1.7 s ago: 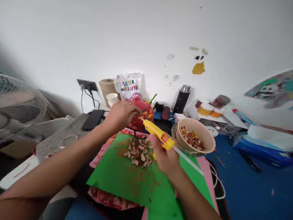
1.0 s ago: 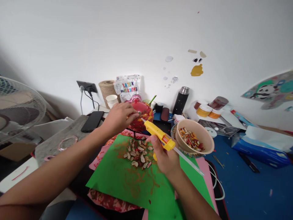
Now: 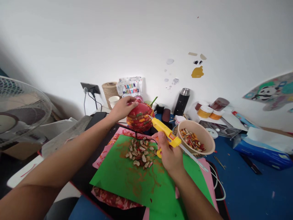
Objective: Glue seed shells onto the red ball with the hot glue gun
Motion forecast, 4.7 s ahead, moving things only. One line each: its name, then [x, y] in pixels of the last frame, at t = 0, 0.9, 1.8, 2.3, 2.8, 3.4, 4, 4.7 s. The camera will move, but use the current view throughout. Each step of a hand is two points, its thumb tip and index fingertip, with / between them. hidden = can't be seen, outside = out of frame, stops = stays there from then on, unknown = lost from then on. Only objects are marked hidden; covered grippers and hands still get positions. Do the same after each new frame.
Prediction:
yellow hot glue gun: [165, 132] [164, 132] [170, 130] [167, 130] [170, 129] [167, 129] [165, 130] [170, 128]
green seed shell: hidden hidden hidden hidden hidden [153, 134] [152, 132] [150, 130]
left hand: [138, 102]/[136, 101] [140, 100]/[139, 101] [137, 133]/[123, 140] [142, 149]/[144, 149] [151, 136]/[151, 138] [155, 138]/[150, 136] [155, 133]/[152, 136] [151, 130]/[151, 125]
right hand: [160, 131]/[152, 139] [158, 132]/[151, 138] [164, 128]/[156, 137] [161, 130]/[154, 137] [166, 126]/[157, 135] [156, 128]/[159, 137] [153, 130]/[155, 134] [160, 126]/[156, 134]

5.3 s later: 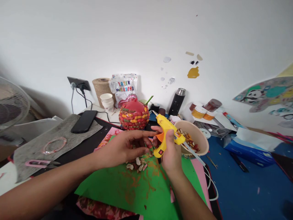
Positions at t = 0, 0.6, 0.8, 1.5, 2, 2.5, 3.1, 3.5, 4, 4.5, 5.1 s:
yellow hot glue gun: [168, 130] [174, 128] [170, 129] [159, 135] [158, 136] [155, 137] [157, 136] stops
green seed shell: [144, 129] [143, 125] [143, 124] [138, 121] stops
left hand: [150, 152]/[158, 137] [147, 174]/[158, 159] [142, 128]/[142, 125] [139, 123]/[138, 118] stops
right hand: [172, 128]/[152, 129] [178, 126]/[157, 127] [173, 127]/[153, 132] [155, 136]/[144, 143] [152, 137]/[145, 147] [148, 137]/[146, 148] [150, 136]/[146, 145] [151, 136]/[147, 147] [150, 136]/[147, 147] [150, 136]/[148, 149] [150, 136]/[149, 150]

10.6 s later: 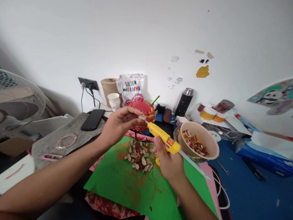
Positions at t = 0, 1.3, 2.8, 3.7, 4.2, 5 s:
yellow hot glue gun: [163, 137] [164, 136] [177, 131] [182, 130] [181, 130] [180, 131]
green seed shell: [142, 117] [142, 117] [143, 106] hidden hidden hidden
left hand: [143, 120]/[140, 116] [144, 120]/[141, 115] [141, 107]/[144, 105] [149, 109]/[150, 109] [149, 109]/[149, 110] [149, 109]/[148, 111]
right hand: [156, 137]/[152, 147] [156, 136]/[154, 148] [174, 127]/[162, 141] [179, 126]/[165, 136] [177, 126]/[164, 136] [176, 128]/[163, 137]

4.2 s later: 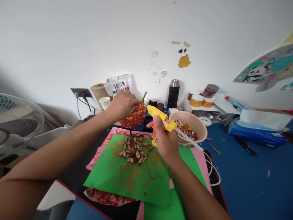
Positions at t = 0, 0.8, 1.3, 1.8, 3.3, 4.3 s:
yellow hot glue gun: [161, 118] [159, 119] [157, 120] [156, 120] [157, 121] [151, 124]
left hand: [136, 106]/[138, 107] [137, 106]/[137, 107] [137, 107]/[138, 108] [134, 106]/[138, 107] [128, 129]/[129, 132] [131, 146]/[133, 148]
right hand: [154, 115]/[148, 127] [152, 117]/[146, 128] [151, 118]/[145, 129] [149, 119]/[144, 128] [151, 118]/[146, 130] [143, 123]/[141, 131]

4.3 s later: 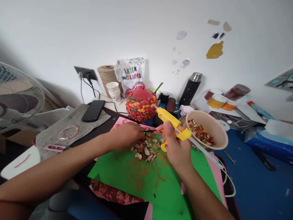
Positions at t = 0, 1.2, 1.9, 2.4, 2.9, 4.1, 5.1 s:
yellow hot glue gun: [173, 123] [175, 122] [170, 122] [177, 122] [179, 121] [174, 122] [174, 122]
red seed shell: hidden [156, 127] [154, 126] [152, 114] hidden hidden hidden
left hand: [139, 141]/[141, 142] [159, 121]/[156, 124] [160, 131]/[157, 126] [151, 114]/[148, 110] [142, 86]/[139, 86] [140, 83]/[136, 81] [134, 78]/[131, 77]
right hand: [166, 121]/[157, 129] [160, 121]/[159, 127] [156, 122]/[156, 126] [166, 118]/[162, 128] [170, 118]/[162, 128] [162, 120]/[159, 129] [164, 120]/[160, 129]

